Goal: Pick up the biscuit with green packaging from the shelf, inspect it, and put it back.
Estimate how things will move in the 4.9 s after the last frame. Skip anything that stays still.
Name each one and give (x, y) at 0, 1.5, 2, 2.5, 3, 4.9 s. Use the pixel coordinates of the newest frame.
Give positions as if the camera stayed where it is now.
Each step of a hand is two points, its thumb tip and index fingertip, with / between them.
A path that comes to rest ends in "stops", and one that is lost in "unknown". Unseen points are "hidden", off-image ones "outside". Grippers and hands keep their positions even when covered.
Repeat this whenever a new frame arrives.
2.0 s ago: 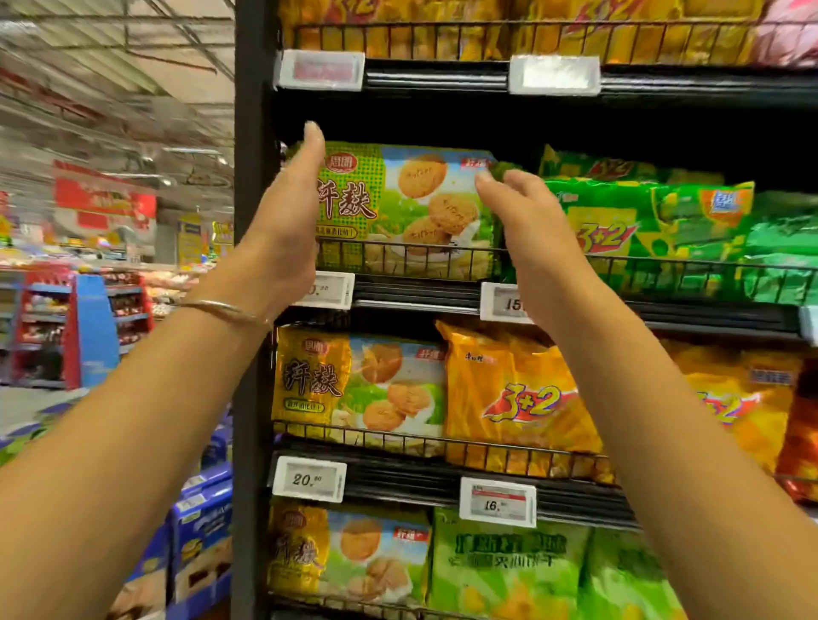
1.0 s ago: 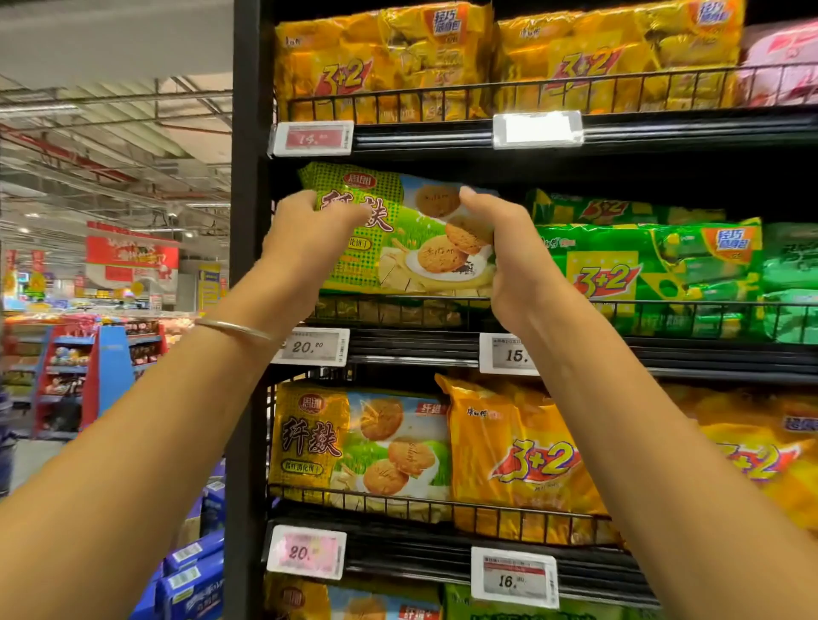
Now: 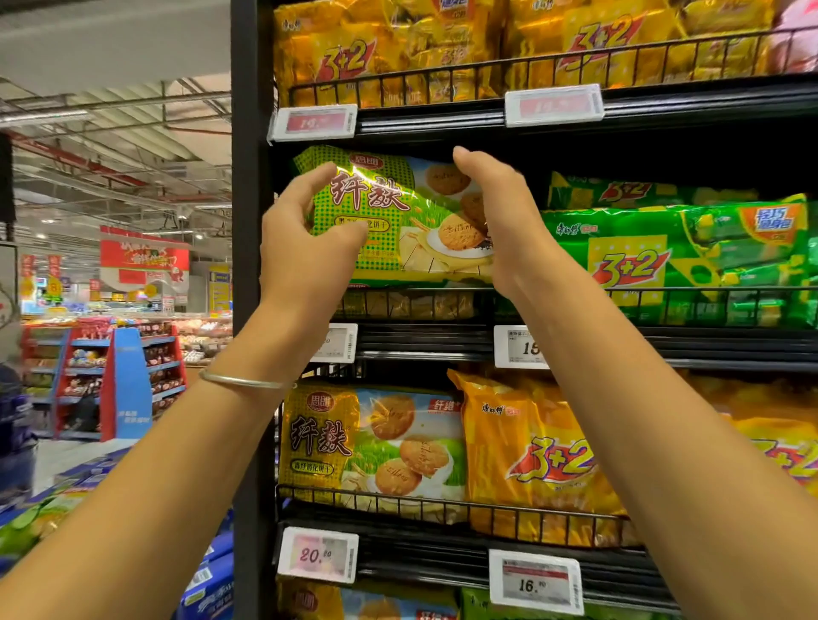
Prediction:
green biscuit package: (403, 219) outside outside outside outside outside
left hand: (360, 225)/(334, 163) outside/(265, 575) outside outside outside outside
right hand: (451, 153)/(472, 175) (532, 570)/(500, 546) outside outside outside outside

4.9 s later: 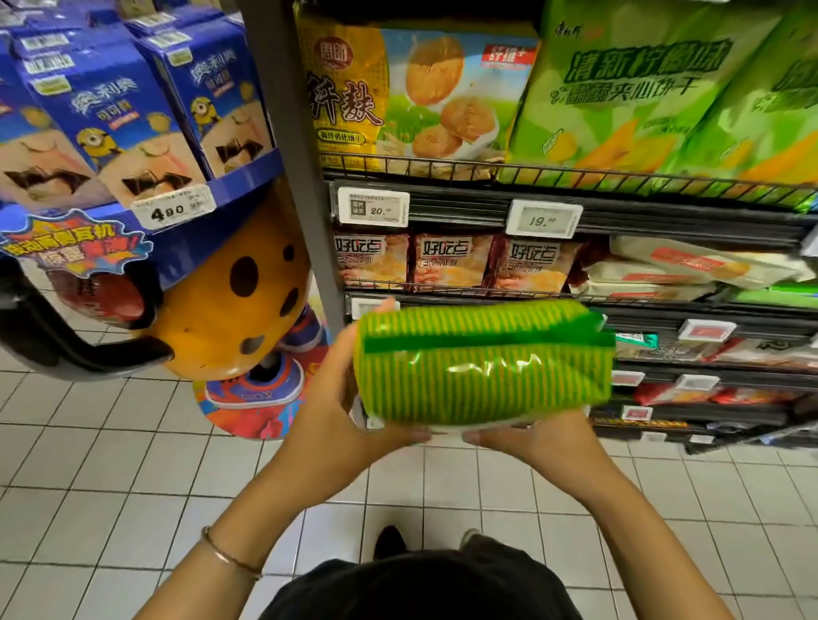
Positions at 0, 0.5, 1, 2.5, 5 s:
green biscuit package: (482, 364) (437, 359) (387, 355) (451, 367) (466, 336)
left hand: (432, 412)/(399, 339) (384, 337)/(440, 330) (385, 352)/(414, 361) (331, 301)/(362, 274) (425, 317)/(402, 239)
right hand: (468, 436)/(486, 411) (480, 360)/(461, 309) (440, 386)/(429, 336) (545, 387)/(497, 366) (486, 360)/(444, 382)

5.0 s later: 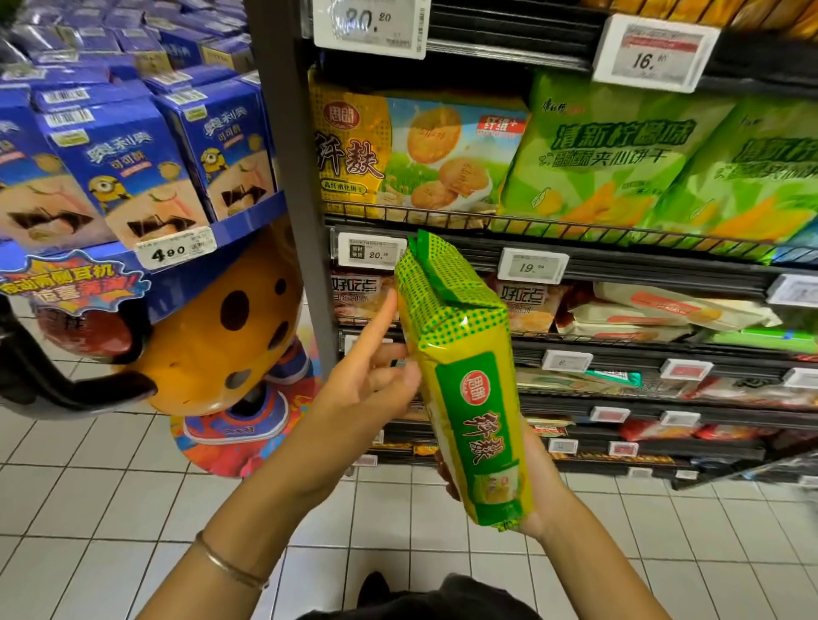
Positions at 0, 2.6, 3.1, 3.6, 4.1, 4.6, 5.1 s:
green biscuit package: (463, 381) hidden (385, 375) (420, 366) (475, 409) (536, 474) (490, 473)

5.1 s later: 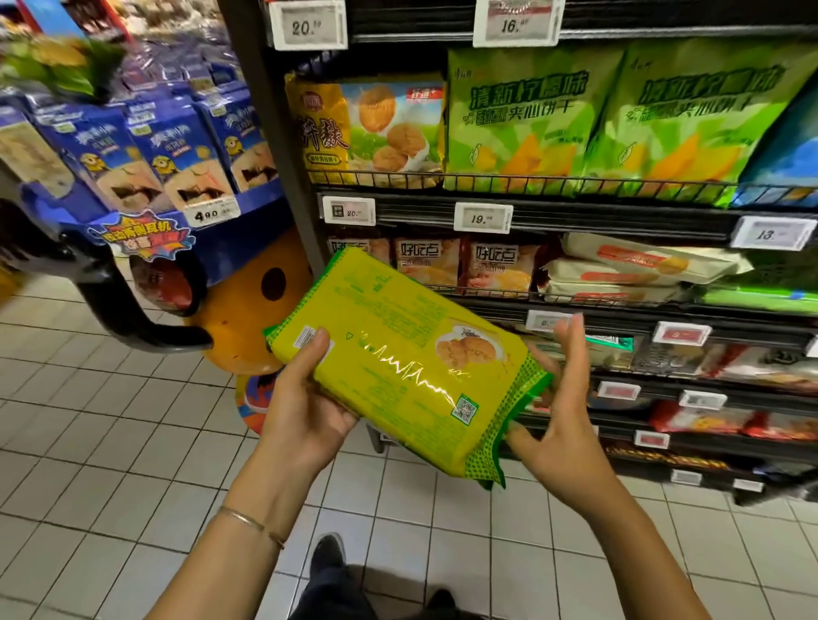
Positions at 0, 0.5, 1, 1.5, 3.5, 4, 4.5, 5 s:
green biscuit package: (409, 364) (388, 372) (428, 339) (436, 330) (433, 346) (429, 345) (457, 378) (445, 366)
left hand: (333, 337)/(346, 327) (333, 306)/(344, 304) (301, 285)/(325, 291) (332, 313)/(359, 318) (349, 305)/(387, 305) (362, 318)/(393, 321) (433, 397)/(422, 321) (372, 339)/(368, 320)
right hand: (491, 427)/(550, 321) (444, 431)/(458, 343) (490, 443)/(489, 373) (588, 326)/(497, 338) (535, 337)/(489, 346) (518, 351)/(485, 351) (507, 383)/(514, 359) (571, 342)/(543, 331)

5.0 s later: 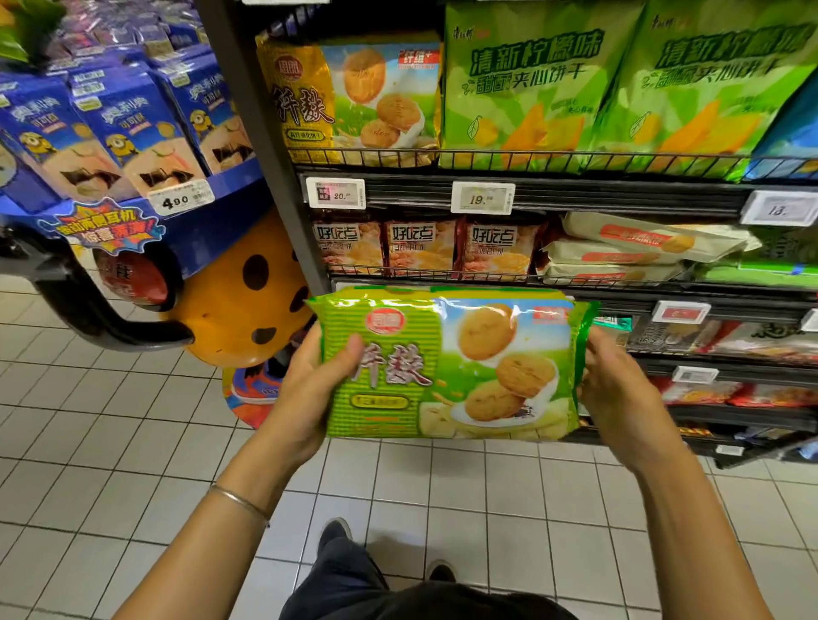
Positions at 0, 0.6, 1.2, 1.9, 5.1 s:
green biscuit package: (451, 364) (437, 371) (441, 375) (443, 382) (430, 299)
left hand: (371, 339)/(364, 316) (396, 391)/(441, 421) (349, 328)/(370, 331) (369, 295)/(391, 290) (361, 332)/(389, 310)
right hand: (585, 334)/(552, 321) (516, 285)/(489, 286) (542, 337)/(501, 335) (464, 406)/(421, 409) (509, 358)/(485, 326)

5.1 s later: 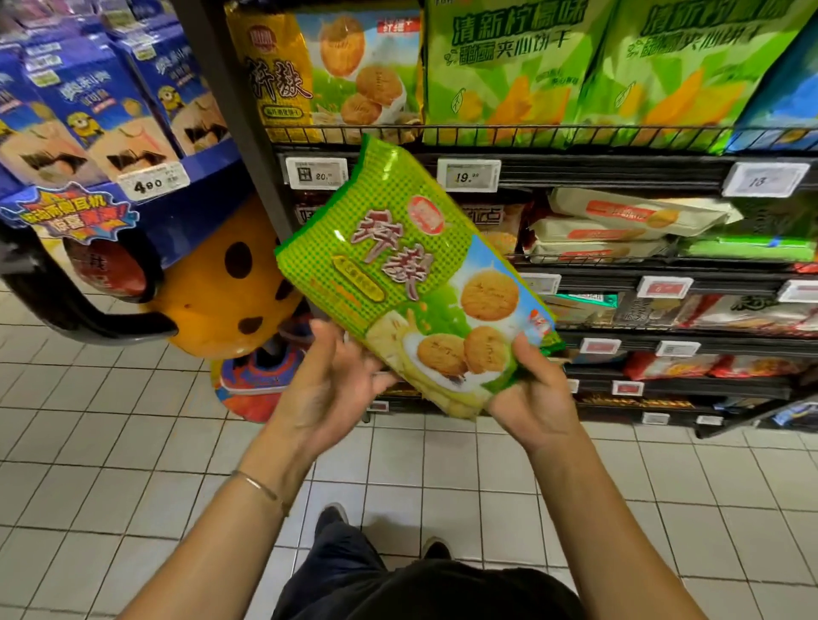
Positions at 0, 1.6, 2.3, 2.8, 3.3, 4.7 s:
green biscuit package: (418, 279) (383, 303) (392, 327) (416, 289) (411, 334) (410, 170)
left hand: (349, 312)/(376, 291) (307, 276)/(365, 272) (335, 315)/(378, 322) (238, 267)/(328, 265) (287, 249)/(324, 264) (297, 132)/(269, 89)
right hand: (499, 335)/(473, 305) (462, 353)/(477, 281) (480, 324)/(446, 286) (529, 297)/(474, 287) (514, 327)/(476, 325) (490, 191)/(485, 171)

